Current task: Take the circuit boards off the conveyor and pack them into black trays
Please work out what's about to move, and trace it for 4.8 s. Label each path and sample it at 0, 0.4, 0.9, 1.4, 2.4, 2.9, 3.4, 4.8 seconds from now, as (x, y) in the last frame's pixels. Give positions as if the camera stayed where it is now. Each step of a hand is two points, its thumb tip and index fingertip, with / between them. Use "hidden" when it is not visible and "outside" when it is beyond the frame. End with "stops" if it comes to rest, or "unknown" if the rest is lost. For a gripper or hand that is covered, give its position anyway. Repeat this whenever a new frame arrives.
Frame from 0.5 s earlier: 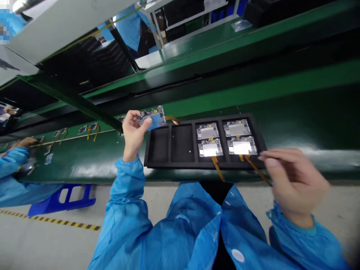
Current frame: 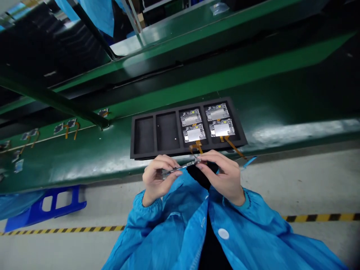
circuit board with orange ribbon: (181, 167) (184, 168) (165, 134) (165, 122) stops
circuit board with orange ribbon: (103, 113) (103, 113) (103, 113) (103, 113) (103, 113) (116, 108) (116, 102) (190, 153)
left hand: (183, 171)/(173, 171) (188, 175)/(188, 168) (169, 136)/(164, 135) (164, 125)/(159, 116) (130, 111)/(130, 110) (121, 111)/(114, 109) (120, 101)/(111, 97) (189, 161)/(190, 160)
right hand: (197, 162)/(194, 161) (196, 162)/(198, 169) (213, 143)/(213, 136) (247, 123)/(247, 121) (243, 124)/(243, 124) (246, 122)/(246, 121) (245, 120)/(248, 121) (201, 154)/(208, 155)

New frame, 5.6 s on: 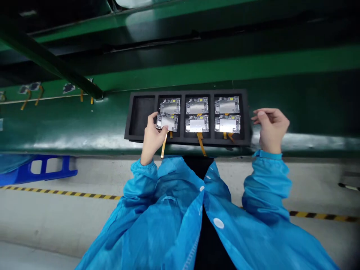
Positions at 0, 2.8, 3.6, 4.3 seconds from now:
circuit board with orange ribbon: hidden (169, 94) (188, 166) (135, 125)
left hand: (167, 126)/(158, 114) (169, 88)/(154, 86) (184, 177)/(187, 168) (138, 127)/(135, 129)

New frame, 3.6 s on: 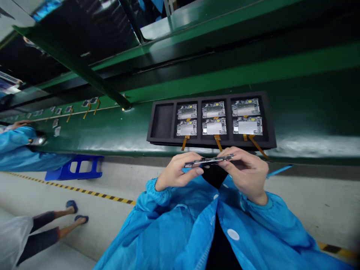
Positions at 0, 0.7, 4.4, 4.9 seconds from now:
circuit board with orange ribbon: (208, 161) (156, 128) (163, 131) (163, 131)
circuit board with orange ribbon: hidden hidden (187, 130) (219, 151)
left hand: (205, 171)/(207, 165) (159, 129)/(156, 133) (184, 138)/(180, 134) (222, 161)/(211, 156)
right hand: (216, 159)/(219, 166) (292, 111)/(289, 112) unknown

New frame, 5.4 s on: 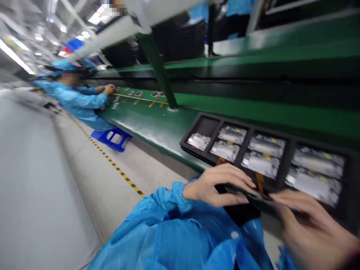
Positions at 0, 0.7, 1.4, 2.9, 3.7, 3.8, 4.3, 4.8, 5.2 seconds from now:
circuit board with orange ribbon: (259, 199) (191, 107) (203, 125) hidden hidden hidden hidden hidden hidden
left hand: (252, 205)/(245, 197) (193, 109)/(191, 108) (190, 120)/(188, 116) unknown
right hand: (268, 195)/(270, 204) outside/(356, 191) outside/(359, 204) outside outside outside outside outside outside

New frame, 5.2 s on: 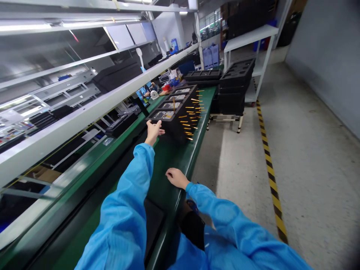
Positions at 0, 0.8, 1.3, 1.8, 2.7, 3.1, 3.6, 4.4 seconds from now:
black foam tray: (172, 105) hidden hidden hidden (159, 118) stops
black foam tray: (152, 229) (145, 241) (134, 242) (121, 262) stops
circuit board with orange ribbon: hidden outside outside outside outside outside (82, 231) (102, 225)
left hand: (162, 122)/(154, 120) outside outside outside outside outside (86, 231)/(82, 239) (103, 231)/(100, 241)
right hand: (169, 176)/(166, 178) (162, 188)/(166, 185) (155, 197)/(160, 185) (158, 194)/(163, 183) (155, 194)/(159, 185) (156, 194)/(157, 187) (110, 221)/(109, 219) (111, 216)/(116, 214)

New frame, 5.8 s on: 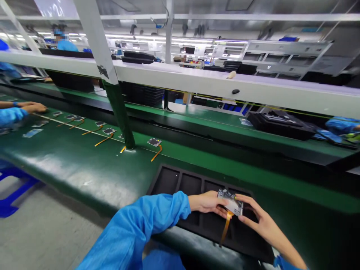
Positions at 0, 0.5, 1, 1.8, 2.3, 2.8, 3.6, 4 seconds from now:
circuit board with orange ribbon: (230, 202) (234, 205) (240, 202) (237, 201) (238, 198) stops
circuit board with orange ribbon: (154, 142) (154, 142) (154, 142) (161, 143) (166, 139) (208, 174) (229, 204) (226, 211)
left hand: (232, 205)/(232, 205) (234, 213)/(231, 208) (233, 204)/(229, 200) (166, 147)/(158, 140) (171, 140)/(169, 135) (216, 177)/(202, 169) unknown
right hand: (237, 212)/(234, 197) (239, 217)/(232, 201) (249, 214)/(238, 201) (247, 206)/(242, 204) (257, 203)/(250, 201) (239, 202)/(238, 196) (239, 209)/(240, 214) (232, 231)/(232, 207)

